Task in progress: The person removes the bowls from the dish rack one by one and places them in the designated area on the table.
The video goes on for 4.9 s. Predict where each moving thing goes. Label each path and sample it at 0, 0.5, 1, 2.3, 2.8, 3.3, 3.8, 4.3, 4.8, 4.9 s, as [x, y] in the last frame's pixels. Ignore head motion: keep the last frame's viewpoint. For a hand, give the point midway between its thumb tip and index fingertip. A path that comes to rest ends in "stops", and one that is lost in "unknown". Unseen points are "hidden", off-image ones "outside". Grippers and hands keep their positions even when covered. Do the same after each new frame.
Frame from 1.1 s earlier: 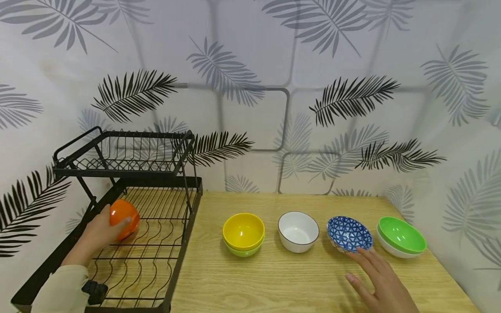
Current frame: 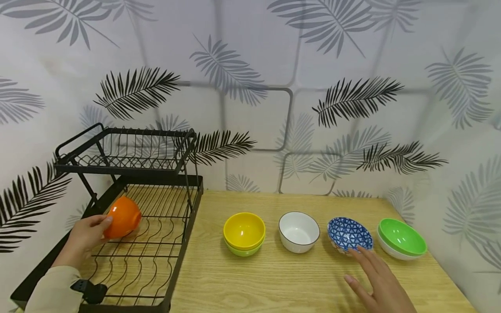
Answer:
orange bowl: [122, 217] [124, 213] [133, 204] [148, 204] [152, 210] [156, 219] [166, 226] [179, 231] [195, 233] [200, 234]
left hand: [124, 212] [124, 208] [132, 204] [146, 203] [149, 209] [152, 218] [161, 226] [170, 234] [188, 246] [192, 248]

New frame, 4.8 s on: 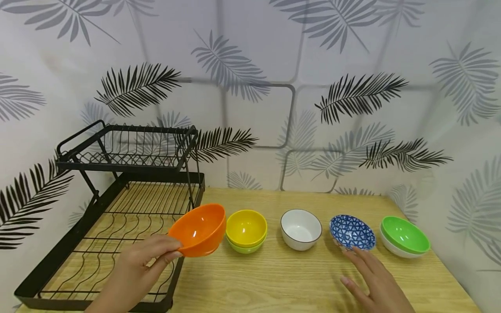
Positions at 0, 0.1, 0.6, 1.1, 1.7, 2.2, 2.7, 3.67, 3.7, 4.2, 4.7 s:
orange bowl: [197, 230] [202, 232] [225, 236] [250, 239] [268, 247] [280, 259] [287, 269] [292, 274] [292, 274] [299, 273] [323, 268]
left hand: [190, 244] [194, 246] [215, 251] [236, 257] [254, 261] [263, 270] [272, 280] [277, 288] [277, 288] [274, 267] [256, 256]
right hand: [334, 255] [334, 255] [333, 255] [331, 256] [324, 256] [315, 265] [300, 279] [301, 295] [301, 295] [307, 291] [328, 279]

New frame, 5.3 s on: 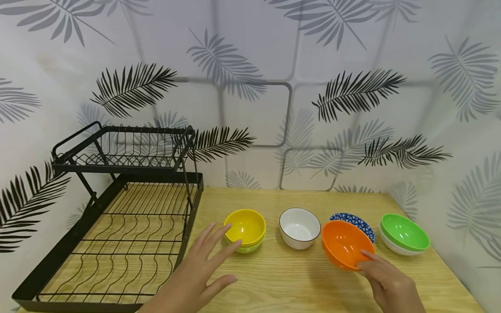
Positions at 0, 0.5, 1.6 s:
orange bowl: [348, 245] [375, 231] [413, 226]
left hand: [242, 250] [235, 252] [222, 250]
right hand: [350, 262] [374, 245] [404, 234]

